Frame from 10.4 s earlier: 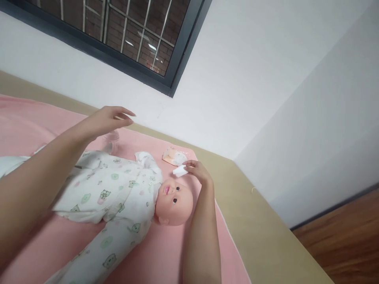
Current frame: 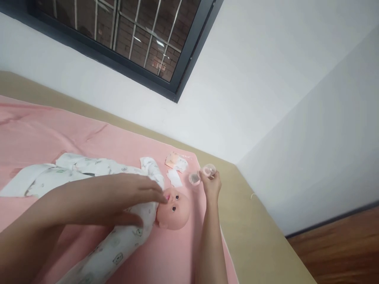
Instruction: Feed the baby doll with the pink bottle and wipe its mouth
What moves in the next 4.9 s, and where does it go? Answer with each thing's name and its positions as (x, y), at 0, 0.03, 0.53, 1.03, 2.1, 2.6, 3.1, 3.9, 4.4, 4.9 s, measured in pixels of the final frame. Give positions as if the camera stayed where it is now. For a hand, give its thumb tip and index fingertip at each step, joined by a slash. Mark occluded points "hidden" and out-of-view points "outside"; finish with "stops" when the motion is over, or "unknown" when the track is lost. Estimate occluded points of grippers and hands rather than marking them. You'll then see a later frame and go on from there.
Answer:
baby doll in white patterned pajamas: (110, 175) (110, 175) (110, 175) (110, 175) (110, 175) (110, 175) (110, 175) (126, 207) (120, 202) (118, 194)
pink baby bottle: (200, 175) (200, 173) (168, 173) (141, 147) (118, 149) stops
clear bottle cap: (210, 170) (210, 169) (184, 169) (209, 168) (193, 185) stops
left hand: (142, 217)/(165, 202) (147, 211)/(168, 197) (162, 178)/(173, 158) (140, 152)/(146, 136) (118, 156)/(116, 141) (120, 144)/(111, 123) (185, 186)/(183, 192) (194, 188)/(186, 197) (194, 185)/(190, 198) (176, 160)/(178, 158)
right hand: (201, 172)/(207, 171) (200, 170)/(207, 169) (162, 178)/(173, 162) (199, 168)/(210, 165) (188, 183)/(201, 180) (194, 180)/(201, 179) (199, 182)/(202, 176) unknown

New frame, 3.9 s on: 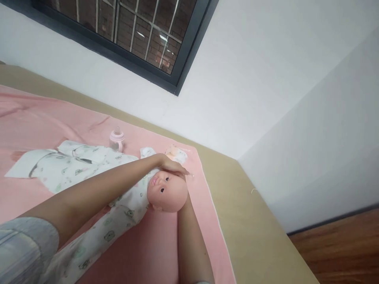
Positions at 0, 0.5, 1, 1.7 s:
left hand: (190, 177)/(182, 186) (189, 174)/(185, 187) (170, 147)/(174, 147) (115, 146)/(118, 135)

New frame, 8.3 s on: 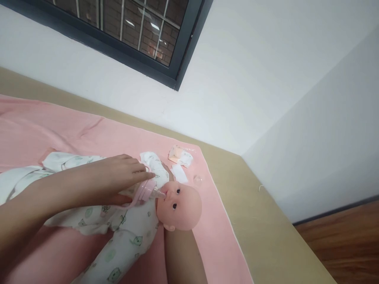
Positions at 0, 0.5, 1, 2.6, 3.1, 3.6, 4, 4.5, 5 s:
baby doll in white patterned pajamas: (113, 210) (107, 198) (107, 199) hidden (119, 205) (122, 204) (120, 202) stops
pink baby bottle: (141, 191) (123, 141) (118, 141) (115, 144) stops
white folded tissue: (179, 174) (179, 174) (179, 174) (179, 174) (179, 174) (179, 174) (179, 174) (180, 172) (172, 166)
left hand: (126, 192)/(153, 181) (122, 144)/(128, 135) (119, 138)/(113, 132) unknown
right hand: (155, 188)/(156, 187) (180, 232)/(176, 226) (177, 226)/(170, 216) unknown

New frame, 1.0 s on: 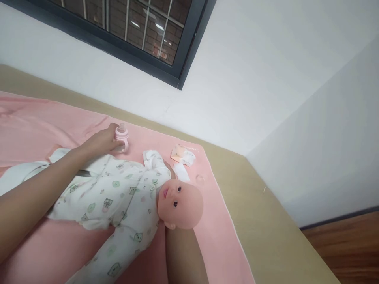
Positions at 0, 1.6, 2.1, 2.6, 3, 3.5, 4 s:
baby doll in white patterned pajamas: (110, 195) hidden (121, 201) (124, 201) (122, 198) stops
white folded tissue: (181, 173) (181, 173) (181, 173) (181, 173) (181, 173) (182, 170) (174, 164)

